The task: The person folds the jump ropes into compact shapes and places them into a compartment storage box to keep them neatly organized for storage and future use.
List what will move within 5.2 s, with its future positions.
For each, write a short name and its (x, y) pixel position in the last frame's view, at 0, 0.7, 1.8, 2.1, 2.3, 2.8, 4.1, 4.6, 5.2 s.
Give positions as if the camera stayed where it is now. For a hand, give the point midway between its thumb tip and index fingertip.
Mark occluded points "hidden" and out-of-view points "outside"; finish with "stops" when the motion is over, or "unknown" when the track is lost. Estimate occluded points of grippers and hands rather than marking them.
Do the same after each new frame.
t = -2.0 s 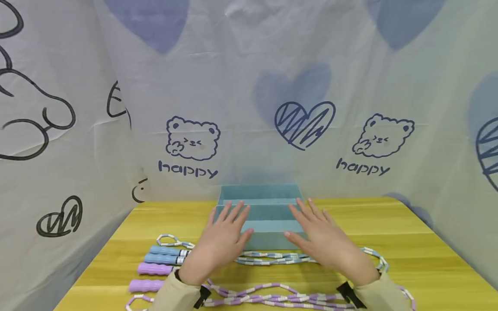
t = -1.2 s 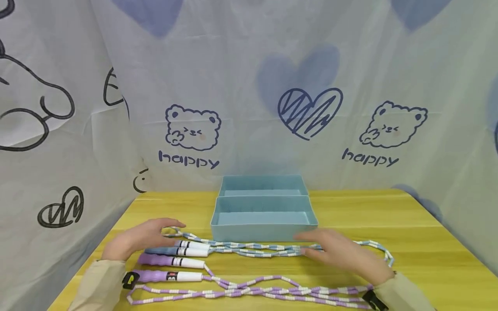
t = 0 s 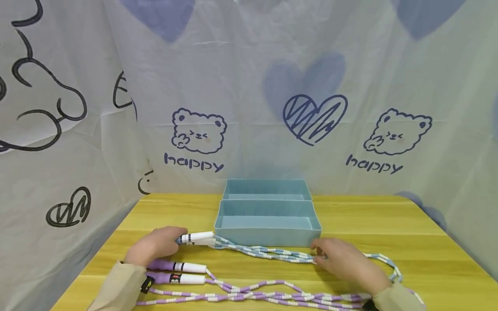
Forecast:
blue and white beaded jump rope: (261, 251) (261, 249) (277, 203) (275, 196) (276, 184) (271, 166) (283, 233) (281, 225) (275, 230)
left hand: (184, 235) (220, 240) (223, 217) (212, 207) (208, 202) (240, 187) (278, 228) (266, 230) (256, 239)
right hand: (306, 252) (263, 239) (319, 198) (331, 195) (337, 192) (340, 195) unknown

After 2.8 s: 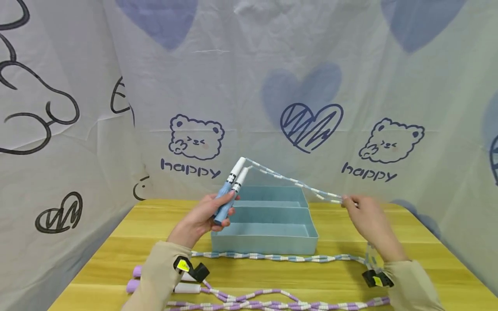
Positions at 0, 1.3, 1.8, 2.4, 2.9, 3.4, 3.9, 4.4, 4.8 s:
blue and white beaded jump rope: (268, 173) (279, 241) (277, 232) (272, 238) (262, 228) (266, 223) (263, 220) (257, 214) (264, 223)
left hand: (237, 193) (274, 234) (263, 237) (253, 245) (253, 231) (260, 226) (258, 224) (252, 219) (258, 226)

